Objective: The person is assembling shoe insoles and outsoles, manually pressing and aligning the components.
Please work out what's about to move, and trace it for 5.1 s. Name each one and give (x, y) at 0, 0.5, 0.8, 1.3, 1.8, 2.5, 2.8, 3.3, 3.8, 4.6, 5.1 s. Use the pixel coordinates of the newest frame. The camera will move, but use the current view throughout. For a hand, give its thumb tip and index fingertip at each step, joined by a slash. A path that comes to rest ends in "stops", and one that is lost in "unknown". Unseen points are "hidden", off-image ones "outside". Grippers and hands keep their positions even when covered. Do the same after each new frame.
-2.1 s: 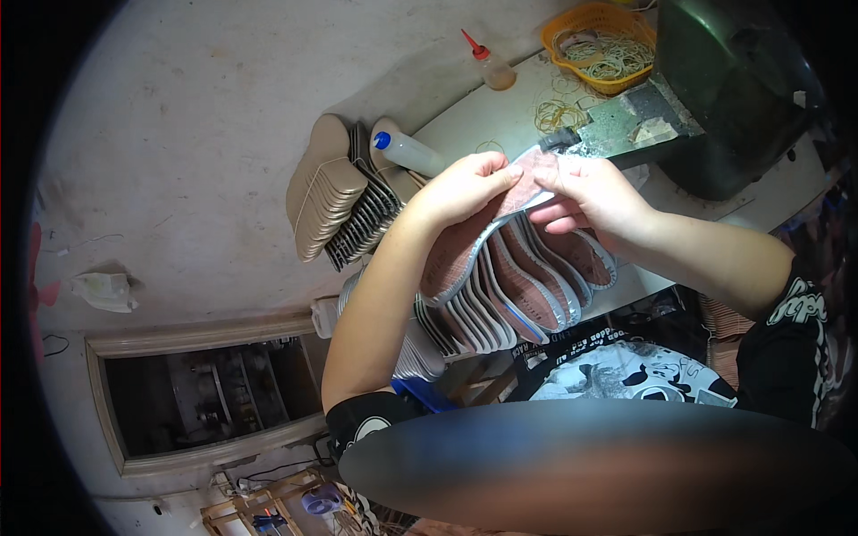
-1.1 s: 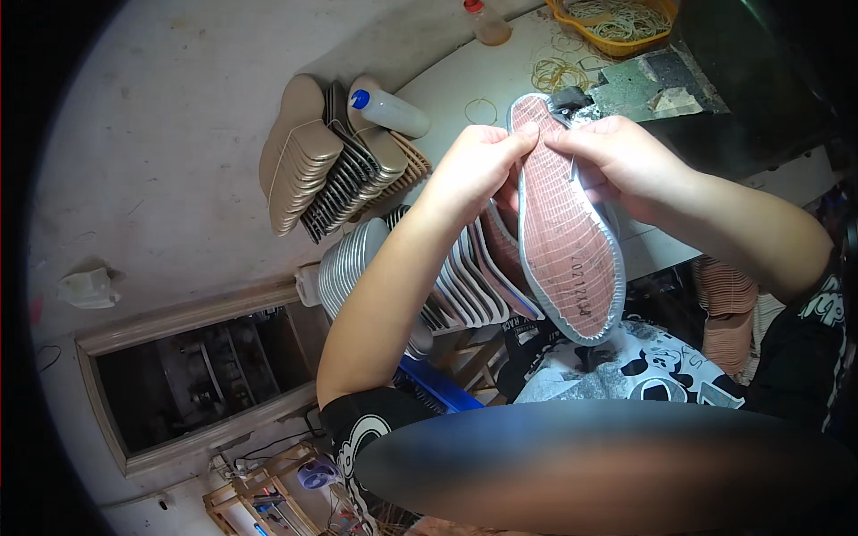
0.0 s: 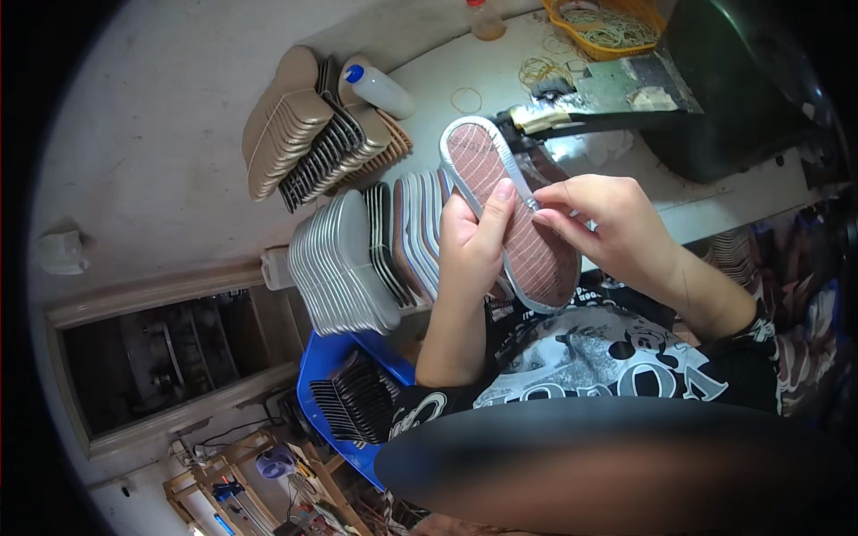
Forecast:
pink insole with silver edging: (512, 217) (533, 252) (529, 246) (525, 223) (533, 189) (501, 200) (502, 241) (482, 227) (502, 213) stops
pink insole with white edging: hidden hidden hidden hidden hidden hidden hidden (468, 258) (452, 236) (439, 244) (449, 238)
left hand: (500, 182)/(517, 178) (527, 223)/(542, 250) (530, 231)/(545, 246) (525, 204)/(516, 227) (495, 129)/(488, 135) (458, 152)/(434, 124) (460, 220)/(409, 176) (456, 252)/(409, 230) (503, 287)/(464, 251) (475, 285)/(452, 255) (458, 282)/(443, 261)
right hand: (545, 214)/(558, 203) (559, 237)/(567, 240) (556, 255)/(569, 246) (563, 229)/(567, 223) (577, 241)/(558, 238) (563, 248)/(542, 243) (564, 275)/(539, 268) (514, 245)/(517, 225) (533, 240)/(535, 216) (487, 264)/(476, 250) (478, 269)/(490, 261)

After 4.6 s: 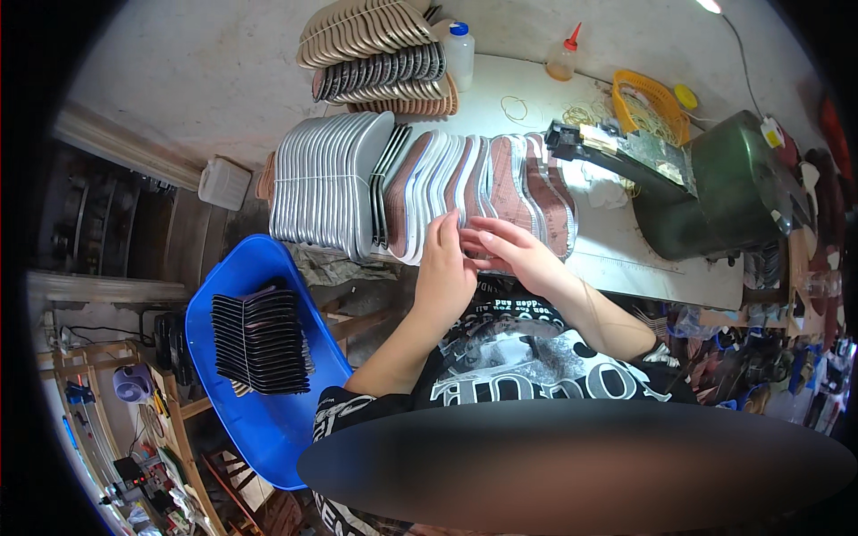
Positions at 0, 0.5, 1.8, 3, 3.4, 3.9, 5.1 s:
pink insole with white edging: (457, 196) (459, 200) (548, 206) (580, 156) (591, 140) (574, 120) (581, 181)
left hand: (459, 255)/(455, 215) (438, 247)/(433, 221) (547, 209)/(551, 199) (577, 111)/(560, 105) (575, 80)/(527, 63) (572, 133)/(558, 121) (581, 136)/(549, 167)
right hand: (487, 236)/(473, 224) (462, 244)/(475, 243) (567, 221)/(549, 223) (585, 208)/(566, 213) (581, 178)/(559, 179) (597, 150)/(570, 150) (577, 179)/(560, 179)

